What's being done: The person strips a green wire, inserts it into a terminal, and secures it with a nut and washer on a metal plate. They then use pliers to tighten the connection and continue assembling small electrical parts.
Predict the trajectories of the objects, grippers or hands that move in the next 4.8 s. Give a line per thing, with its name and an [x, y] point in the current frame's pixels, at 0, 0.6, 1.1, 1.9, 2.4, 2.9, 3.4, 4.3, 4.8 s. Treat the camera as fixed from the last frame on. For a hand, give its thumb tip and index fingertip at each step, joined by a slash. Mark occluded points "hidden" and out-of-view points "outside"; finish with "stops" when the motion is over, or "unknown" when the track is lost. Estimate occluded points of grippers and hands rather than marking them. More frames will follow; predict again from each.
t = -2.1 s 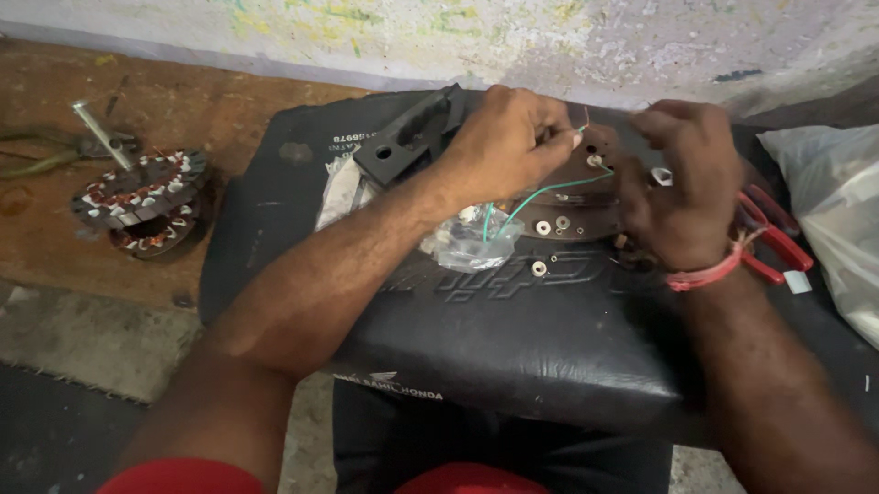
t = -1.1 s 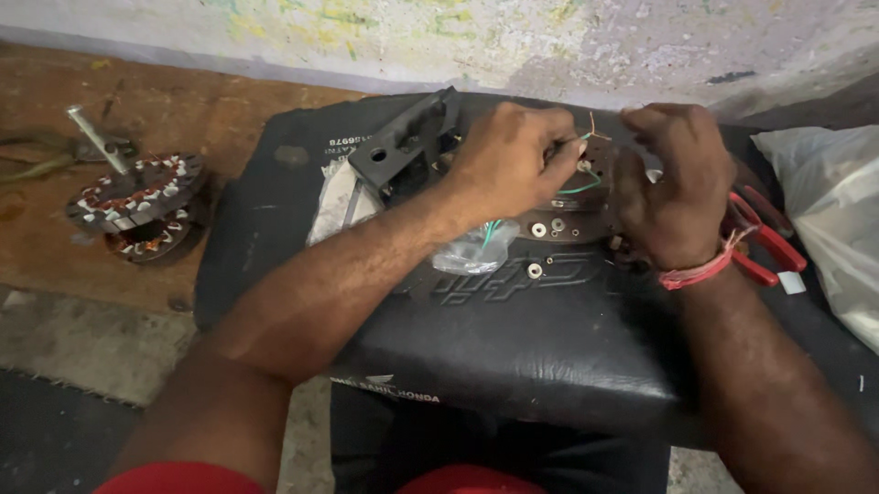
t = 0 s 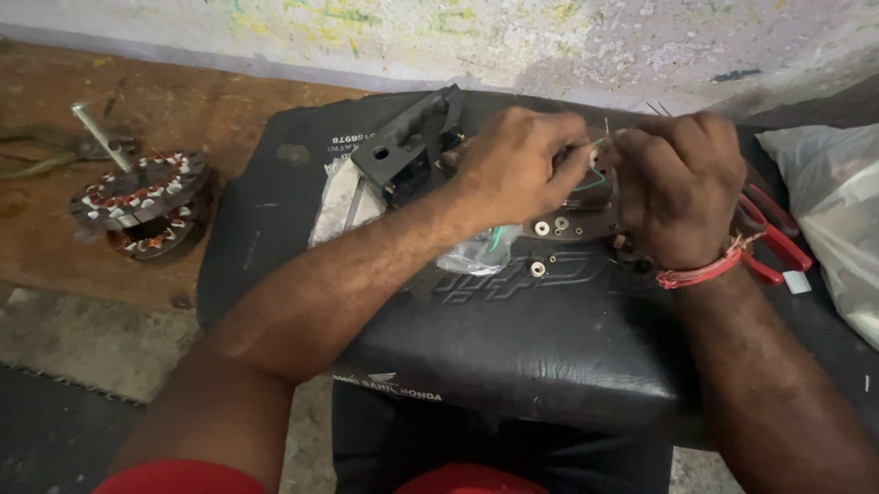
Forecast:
green wire: [496, 236] [495, 233] [495, 238] [497, 235] [512, 205] [512, 205] [548, 204] [622, 204] [556, 134]
thin terminal bolt: hidden hidden hidden hidden hidden hidden hidden [670, 106] [640, 139]
left hand: [589, 151]/[577, 154] [586, 146]/[573, 147] [591, 153]/[574, 154] [589, 155]/[581, 143] [528, 136]/[558, 118] [531, 117]/[564, 98] [592, 157]/[627, 116] [599, 210]/[590, 194] [596, 155]/[597, 148]
right hand: [625, 152]/[624, 144] [613, 154]/[639, 132] [620, 142]/[646, 152] [628, 134]/[652, 135] [625, 141]/[632, 144] [615, 140]/[624, 138] [577, 175]/[594, 169] [675, 122]/[689, 109] [656, 152]/[657, 141]

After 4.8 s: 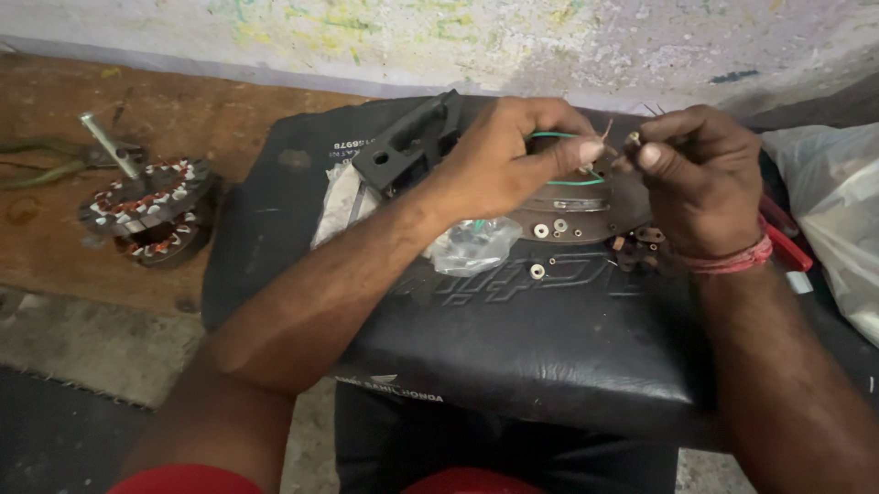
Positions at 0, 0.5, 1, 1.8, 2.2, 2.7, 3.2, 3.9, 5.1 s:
green wire: [549, 136] [488, 232] [491, 237] [489, 238] [484, 239] [488, 240] [487, 241] [501, 229] [477, 240]
thin terminal bolt: [633, 140] [601, 156] [604, 162] [597, 167] [596, 164] [596, 159] [594, 172] [593, 179] [590, 196]
left hand: [589, 157]/[590, 149] [586, 159]/[598, 149] [591, 164]/[604, 160] [593, 160]/[584, 155] [594, 160]/[583, 150] [591, 175]/[591, 152] [589, 176]/[587, 168] [585, 172]/[585, 173] [582, 193]/[582, 183]
right hand: [649, 153]/[650, 142] [617, 162]/[638, 158] [611, 168]/[632, 154] [591, 189]/[617, 124] [595, 165]/[599, 146] [608, 168]/[610, 165] [605, 177]/[619, 179] [626, 166]/[622, 174] [613, 177]/[601, 195]

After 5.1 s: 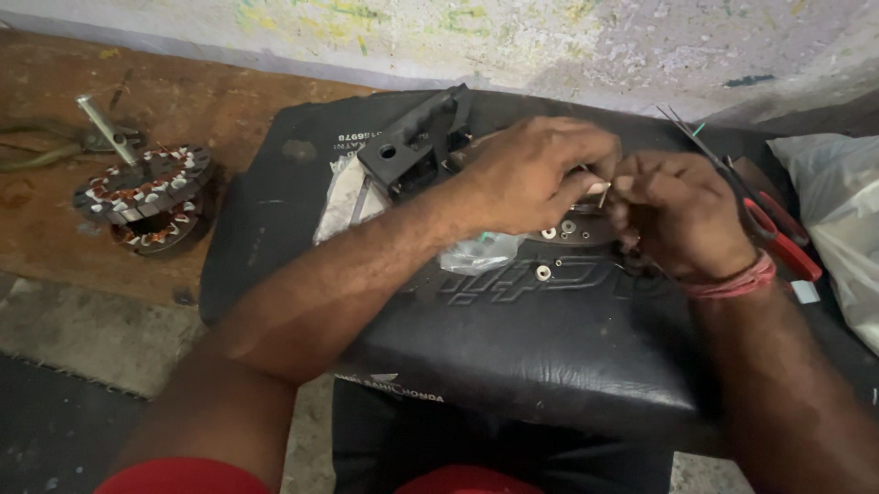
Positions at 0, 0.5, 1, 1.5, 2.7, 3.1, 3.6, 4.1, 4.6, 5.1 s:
green wire: [488, 236] [505, 225] [488, 231] [490, 228] [488, 233] [489, 235] [486, 233] [490, 231] [486, 235] [495, 232]
thin terminal bolt: [604, 193] [597, 181] [602, 191] [597, 183] [600, 189] [604, 189] [603, 187] [603, 160] stops
left hand: [596, 190]/[596, 180] [591, 177]/[582, 173] [597, 185]/[608, 167] [591, 177]/[584, 171] [597, 181]/[594, 175] [600, 181]/[605, 163] [596, 183]/[591, 175] [591, 157]/[588, 148] [601, 164]/[636, 126] [598, 166]/[630, 135]
right hand: [630, 175]/[615, 193] [614, 172]/[617, 162] [627, 175]/[612, 193] [608, 179]/[616, 167] [615, 181]/[621, 175] [625, 176]/[616, 186] [615, 175]/[622, 167] [618, 183]/[624, 178] [603, 170]/[612, 168] [604, 177]/[605, 182]

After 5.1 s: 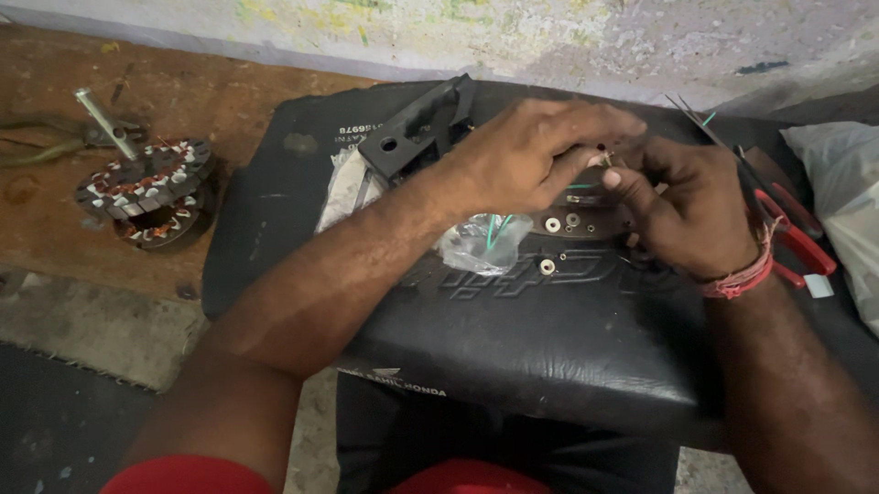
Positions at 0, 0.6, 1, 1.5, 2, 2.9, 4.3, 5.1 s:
green wire: [497, 229] [497, 231] [496, 232] [501, 229] [527, 204] [505, 228] [501, 240] [501, 247]
thin terminal bolt: [607, 159] [606, 166] [609, 162] [612, 158] [591, 122] [606, 153] [616, 160] [620, 143]
white ceramic washer: [552, 224] [552, 224] [552, 224] [552, 224] [577, 201] [628, 155] stops
left hand: [603, 161]/[636, 128] [603, 172]/[605, 163] [606, 160]/[613, 147] [604, 143]/[614, 145] [569, 127]/[592, 93] [586, 154]/[600, 142] [607, 168]/[606, 161] [622, 178]/[621, 154]
right hand: [609, 172]/[610, 178] [610, 176]/[613, 190] [632, 161]/[623, 182] [628, 160]/[625, 181] [559, 255]/[540, 234] [628, 171]/[647, 142] [632, 168]/[661, 140] [636, 161]/[662, 148]

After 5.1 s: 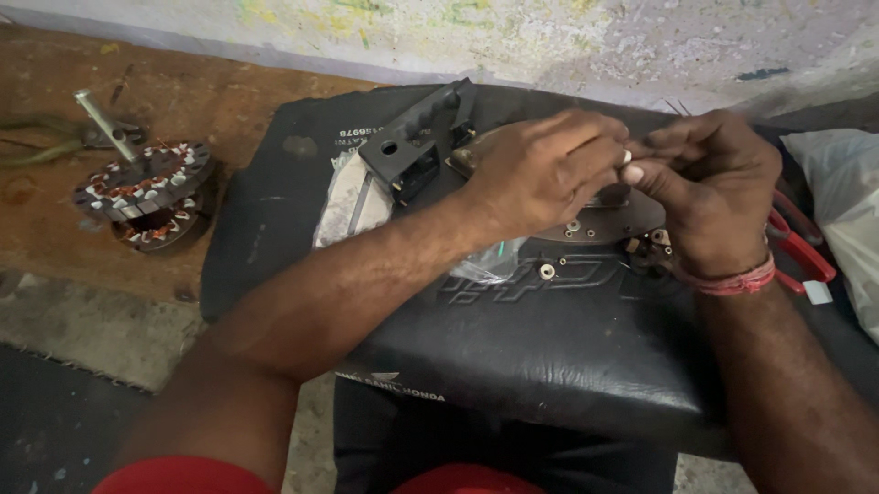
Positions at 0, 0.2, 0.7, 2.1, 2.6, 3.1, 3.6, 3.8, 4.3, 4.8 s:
green wire: [500, 248] [504, 231] [529, 202] [523, 216] [523, 217] [516, 215] [541, 202] [541, 199] [543, 189] [513, 143]
brown metal iron cover plate: [604, 196] [604, 196] [573, 174] [572, 184] [572, 184] [579, 175] [570, 174] [569, 170] [571, 158] [557, 98]
thin terminal bolt: [617, 144] [618, 140] [593, 129] [597, 150] [597, 151] hidden hidden hidden hidden [570, 34]
white ceramic washer: [626, 156] [610, 131] [586, 122] [597, 151] [597, 152] [597, 147] [602, 140] [600, 137] [601, 128] hidden
left hand: [620, 179]/[619, 156] [604, 148]/[602, 129] [584, 132]/[574, 118] [589, 158]/[594, 147] [589, 156]/[594, 148] [569, 163]/[593, 144] [550, 243]/[603, 126] [556, 233]/[600, 120] [569, 223]/[602, 109] [524, 84]/[559, 29]
right hand: [634, 162]/[659, 149] [630, 169]/[651, 128] [604, 216]/[609, 88] [592, 228]/[615, 93] [593, 229]/[612, 95] [585, 222]/[626, 86] [592, 214]/[637, 79] [591, 208]/[643, 71] [595, 197]/[652, 69] [561, 294]/[546, 263]

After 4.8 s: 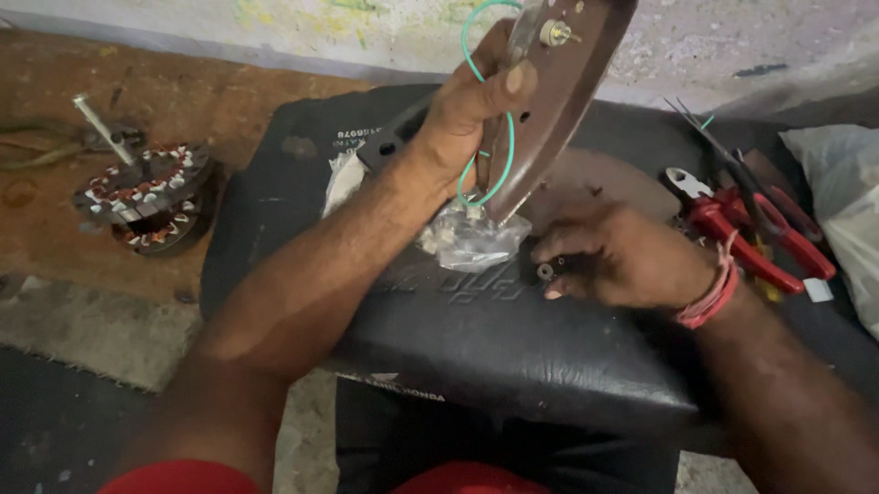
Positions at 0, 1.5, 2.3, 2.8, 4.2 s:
green wire: [511, 144] [574, 188] [570, 175] [562, 162] [543, 139]
brown metal iron cover plate: [552, 99] [571, 181] [576, 170] [570, 162] [569, 136]
thin terminal bolt: [567, 36] [635, 123] [624, 106] [619, 98] [599, 84]
white ceramic washer: [545, 272] [633, 123] [618, 109] [615, 100] [597, 83]
left hand: [521, 85]/[557, 31] [603, 141]/[612, 109] [590, 123]/[611, 108] [585, 107]/[603, 98] [556, 72]/[584, 75]
right hand: [560, 295]/[545, 263] [625, 127]/[656, 113] [639, 124]/[647, 117] [632, 116]/[652, 110] [613, 168]/[615, 154]

